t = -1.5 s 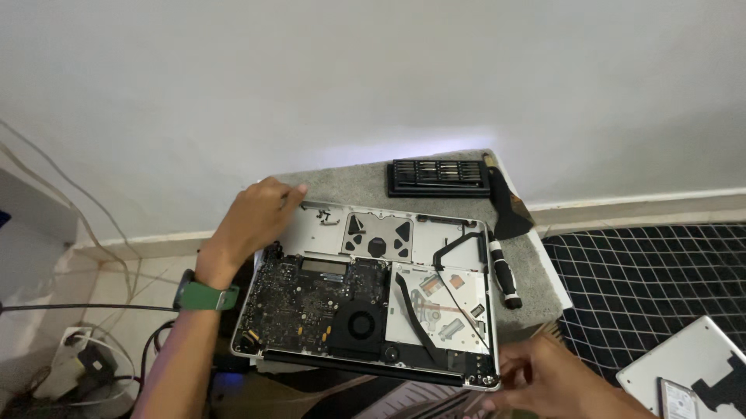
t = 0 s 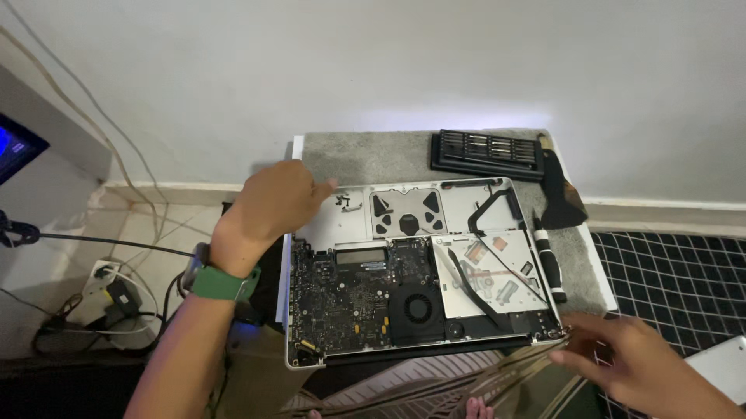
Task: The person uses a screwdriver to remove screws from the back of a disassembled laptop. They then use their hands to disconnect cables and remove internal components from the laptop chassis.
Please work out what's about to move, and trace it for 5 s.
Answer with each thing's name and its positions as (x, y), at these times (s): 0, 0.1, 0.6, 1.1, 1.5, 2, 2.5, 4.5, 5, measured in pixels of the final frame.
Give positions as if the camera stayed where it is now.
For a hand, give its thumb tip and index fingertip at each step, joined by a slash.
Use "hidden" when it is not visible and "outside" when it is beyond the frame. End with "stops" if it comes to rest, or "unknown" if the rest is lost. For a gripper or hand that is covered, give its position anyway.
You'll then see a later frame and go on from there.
left hand: (336, 184)/(291, 208) (338, 185)/(294, 210) (329, 184)/(291, 210) (338, 187)/(343, 183) (320, 230)/(322, 225) (324, 265)/(328, 249) (304, 267)/(315, 255) (391, 255)/(391, 243) (397, 275)/(388, 259)
right hand: (557, 360)/(561, 343) (588, 364)/(572, 333) (581, 365)/(597, 387) (632, 319)/(623, 318) (441, 273)/(425, 261) (391, 279)/(371, 264) (397, 276)/(375, 258) unknown

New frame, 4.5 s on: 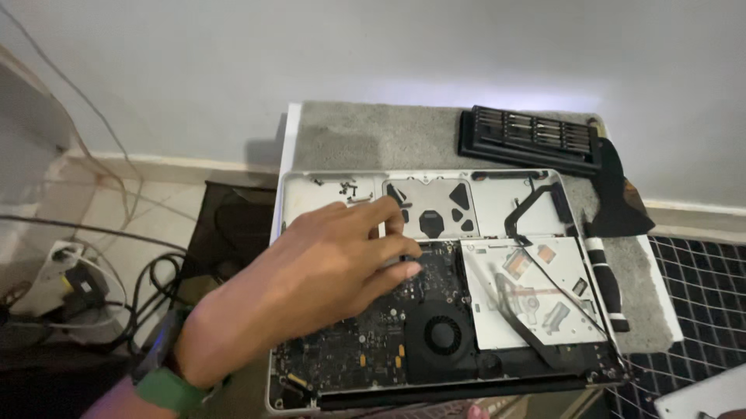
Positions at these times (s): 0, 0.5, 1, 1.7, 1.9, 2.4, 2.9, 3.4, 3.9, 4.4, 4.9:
black flat ribbon cable: (522, 325) (522, 325) (522, 325) (522, 325) (522, 325) (522, 325) (515, 335) (607, 337) (576, 366) (516, 344) hidden
left hand: (411, 274)/(409, 255) (416, 300)/(405, 277) (409, 338)/(400, 326) (444, 399)/(441, 347) (437, 409)/(448, 347) (432, 416)/(441, 360) (466, 386)/(457, 374) (485, 390)/(459, 391) (465, 398)/(471, 350) (429, 395)/(446, 288) (432, 389)/(434, 291)

